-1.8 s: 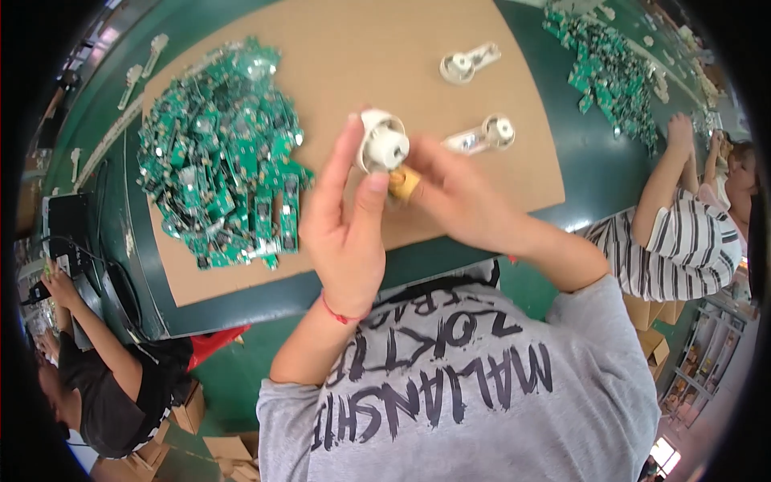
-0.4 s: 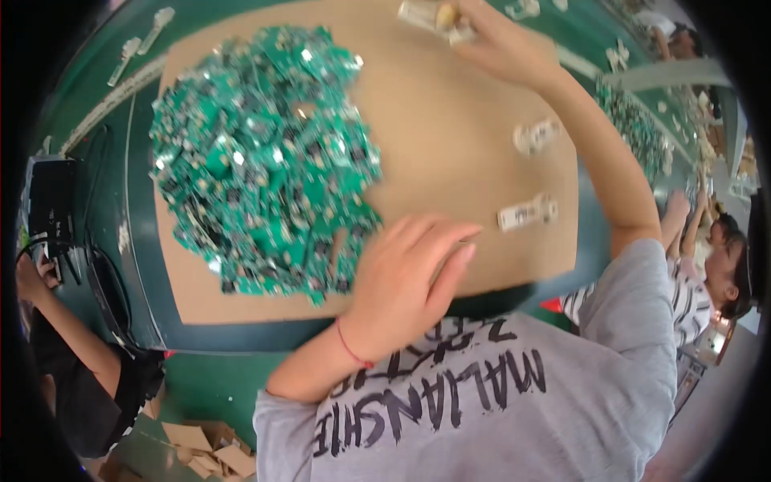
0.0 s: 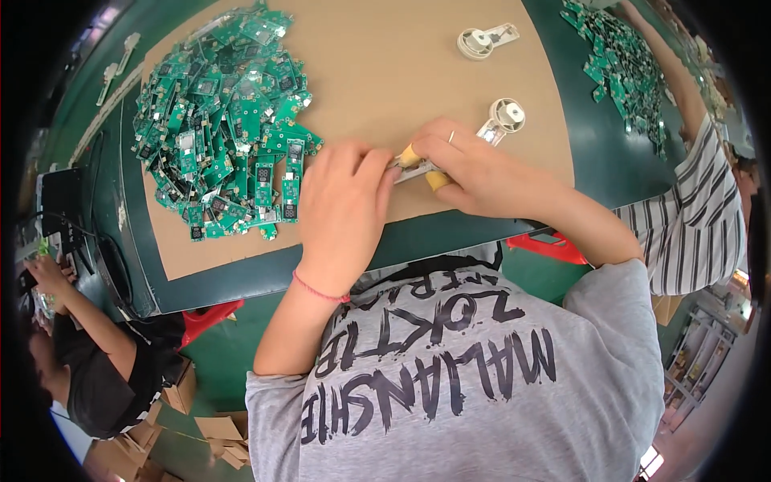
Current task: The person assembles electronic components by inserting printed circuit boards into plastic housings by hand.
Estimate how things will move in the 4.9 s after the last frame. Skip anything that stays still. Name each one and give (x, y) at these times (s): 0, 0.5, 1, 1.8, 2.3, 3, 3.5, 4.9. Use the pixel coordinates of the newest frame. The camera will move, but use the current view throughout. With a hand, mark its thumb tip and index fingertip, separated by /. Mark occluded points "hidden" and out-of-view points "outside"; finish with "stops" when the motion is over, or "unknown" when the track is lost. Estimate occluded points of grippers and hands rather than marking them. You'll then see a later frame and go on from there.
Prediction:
white plastic fan housing: (413, 169) (417, 171) (388, 192) (399, 200) (433, 175) (438, 203) (421, 207) (425, 199)
green circuit board: hidden hidden hidden (362, 155) (356, 150) (383, 149) (393, 154) (384, 172)
left hand: (386, 173)/(385, 156) (387, 172)/(385, 162) (312, 162)/(301, 133) (352, 165)/(357, 146) (362, 155)/(359, 117) (381, 157)/(400, 113) (383, 168)/(405, 112) (399, 165)/(351, 101)
right hand: (441, 180)/(419, 158) (425, 175)/(411, 146) (425, 186)/(400, 168) (417, 195)/(405, 180) (426, 147)/(405, 152) (425, 152)/(410, 167) (415, 175)/(415, 156) (418, 165)/(421, 141)

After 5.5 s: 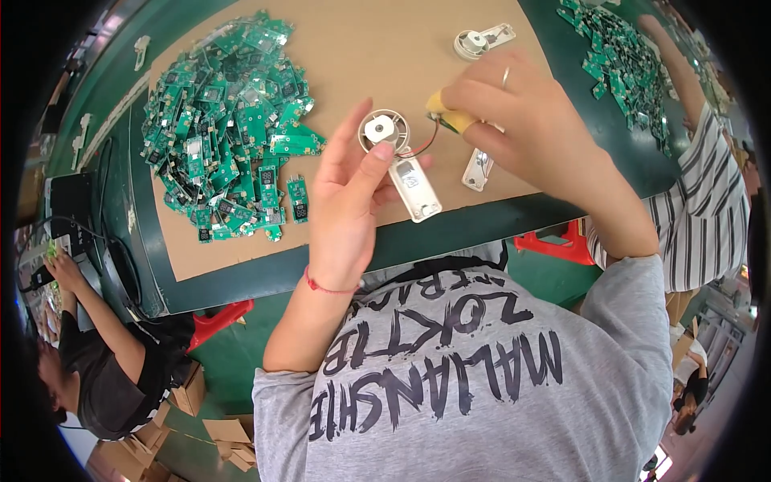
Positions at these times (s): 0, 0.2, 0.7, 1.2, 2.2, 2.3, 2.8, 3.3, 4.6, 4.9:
white plastic fan housing: (399, 163) (401, 161) (398, 149) (396, 149) outside outside outside hidden hidden hidden
white plastic fan housing: hidden hidden hidden hidden outside outside outside (382, 114) (389, 166) (404, 159)
green circuit board: (443, 120) (462, 217) (416, 186) (412, 185) outside outside outside hidden hidden hidden
left hand: (387, 146)/(379, 111) (393, 152)/(371, 96) (390, 152)/(358, 91) (392, 152)/(360, 92) (336, 128)/(264, 77) (337, 134)/(285, 81) (358, 145)/(334, 86) (327, 194)/(324, 177) (362, 170)/(359, 168) (372, 163)/(363, 157)
right hand: (461, 135)/(445, 110) (454, 186)/(434, 172) (435, 170)/(422, 145) (426, 177)/(424, 147) outside outside outside (424, 117)/(390, 90) (412, 173)/(392, 153) (408, 172)/(395, 143)

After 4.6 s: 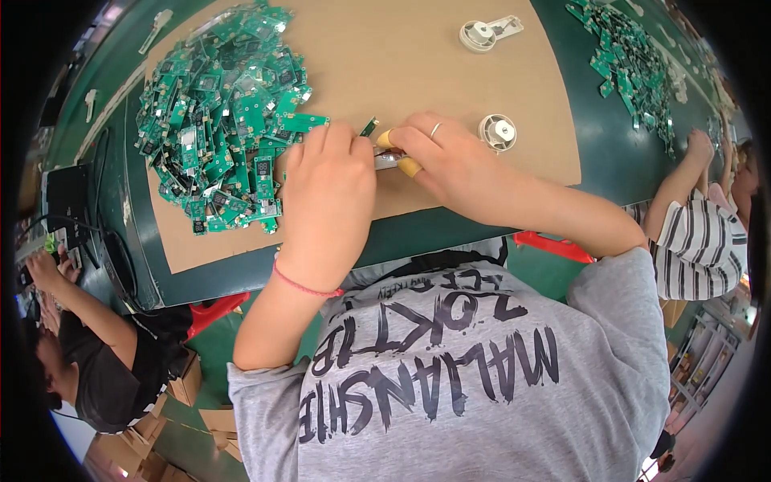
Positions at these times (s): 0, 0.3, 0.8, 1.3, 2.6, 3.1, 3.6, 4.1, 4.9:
white plastic fan housing: (390, 158) (406, 150) (424, 208) (411, 202) (412, 195) (409, 224) (402, 210) (398, 155) (393, 144)
green circuit board: (367, 128) (369, 115) (347, 123) (386, 142) (359, 167) (366, 181) (418, 193) (461, 205) (409, 179)
left hand: (362, 160)/(359, 158) (372, 154)/(364, 147) (358, 140)/(340, 110) (380, 159)/(390, 116) (373, 169)/(332, 111) (396, 176)/(418, 168) (387, 143)/(439, 133) (390, 145)/(375, 92) (378, 135)/(364, 81)
right hand: (413, 166)/(394, 145) (409, 164)/(397, 135) (418, 158)/(404, 151) (413, 159)/(417, 137) (395, 157)/(384, 136) (410, 203)/(408, 197) (443, 203)/(441, 179) (452, 164)/(435, 152) (421, 160)/(424, 140)

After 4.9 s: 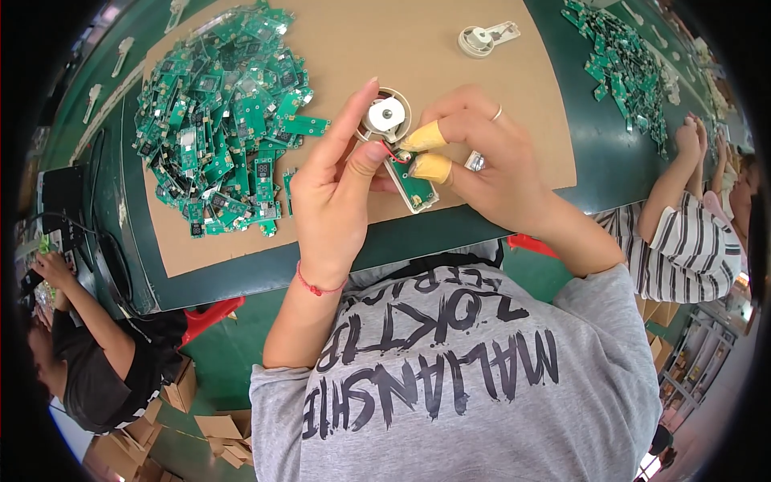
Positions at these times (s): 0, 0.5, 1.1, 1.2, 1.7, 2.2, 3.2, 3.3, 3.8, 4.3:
white plastic fan housing: (396, 147) (391, 123) outside outside outside hidden hidden hidden hidden hidden
white plastic fan housing: hidden hidden outside outside outside (373, 141) (438, 228) (440, 229) (458, 232) (452, 223)
green circuit board: (411, 182) (406, 158) outside outside hidden hidden hidden hidden hidden hidden
green circuit board: hidden hidden hidden hidden hidden hidden (376, 158) (377, 165) (403, 164) (399, 165)
left hand: (381, 138)/(368, 84) (382, 129)/(357, 78) (321, 151)/(272, 91) (303, 150)/(262, 94) (302, 159)/(287, 104) (349, 171)/(340, 144) (383, 160)/(390, 141) (388, 164)/(394, 143) (388, 172)/(400, 152) (376, 175)/(398, 159)
right hand: (422, 163)/(426, 144) (405, 156)/(403, 146) outside outside outside (414, 148)/(377, 126) (427, 180)/(421, 180) (429, 177)/(422, 181) (430, 176)/(412, 199) (418, 170)/(402, 197)

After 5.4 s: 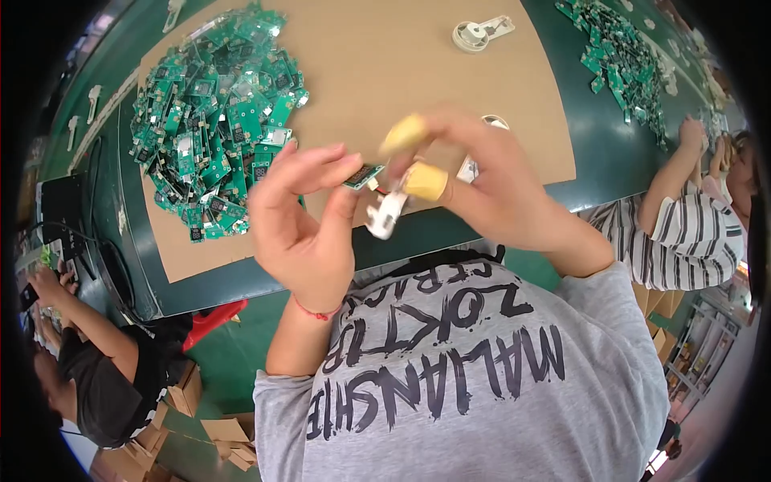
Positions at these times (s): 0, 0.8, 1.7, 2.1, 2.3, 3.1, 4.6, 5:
white plastic fan housing: (388, 212) (380, 159) (381, 143) (379, 137) (371, 126) outside hidden hidden
white plastic fan housing: hidden hidden hidden hidden hidden outside (410, 172) (427, 218)
green circuit board: (363, 176) (407, 125) (402, 179) (398, 166) (389, 156) outside hidden hidden
green circuit board: hidden hidden hidden hidden hidden hidden (334, 154) (368, 161)
left hand: (360, 182)/(329, 151) (349, 139)/(360, 109) (372, 148)/(333, 89) (363, 139)/(334, 87) (362, 133)/(325, 83) (361, 124)/(334, 78) (335, 154)/(332, 118) (370, 166)/(369, 143)
right hand: (412, 192)/(398, 180) (425, 138)/(421, 118) (414, 156)/(405, 132) (401, 153)/(414, 119) (388, 148)/(399, 143) outside (417, 142)/(403, 143) (422, 169)/(416, 157)

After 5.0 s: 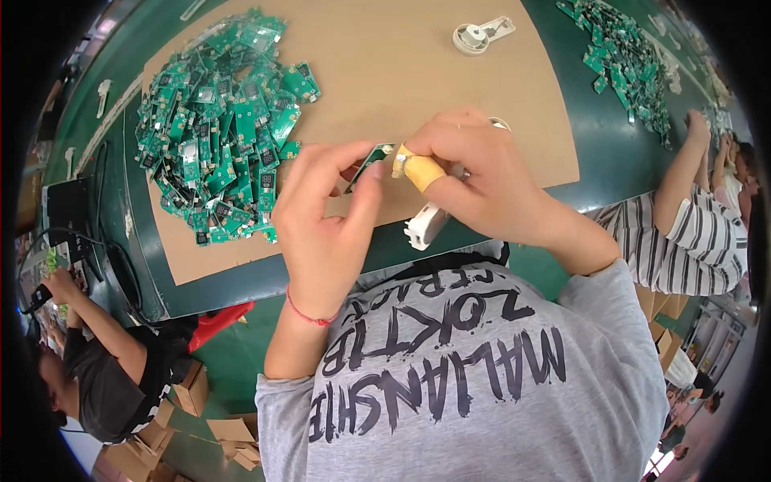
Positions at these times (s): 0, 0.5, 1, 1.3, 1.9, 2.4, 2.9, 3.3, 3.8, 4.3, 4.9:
white plastic fan housing: (426, 223) (411, 215) (407, 213) (386, 192) (390, 210) (387, 161) (381, 150) (382, 148) (357, 118) outside outside
green circuit board: (367, 166) (378, 174) (375, 190) (340, 157) (375, 172) (421, 180) (401, 183) (400, 181) (387, 168) outside hidden
left hand: (370, 172)/(368, 149) (378, 183)/(381, 150) (378, 188)/(380, 157) (355, 173)/(342, 131) (361, 156)/(410, 151) (377, 159)/(353, 106) (375, 147)/(341, 99) (374, 147)/(339, 98) (372, 113)/(311, 71) (354, 113)/(324, 73) (421, 153)/(419, 116)
right hand: (421, 174)/(415, 162) (412, 179)/(425, 162) (396, 188)/(408, 168) (389, 167)/(385, 138) (412, 189)/(403, 176) (419, 158)/(403, 148) (413, 161)/(409, 143) (411, 166)/(411, 143) (377, 141)/(374, 146) outside outside

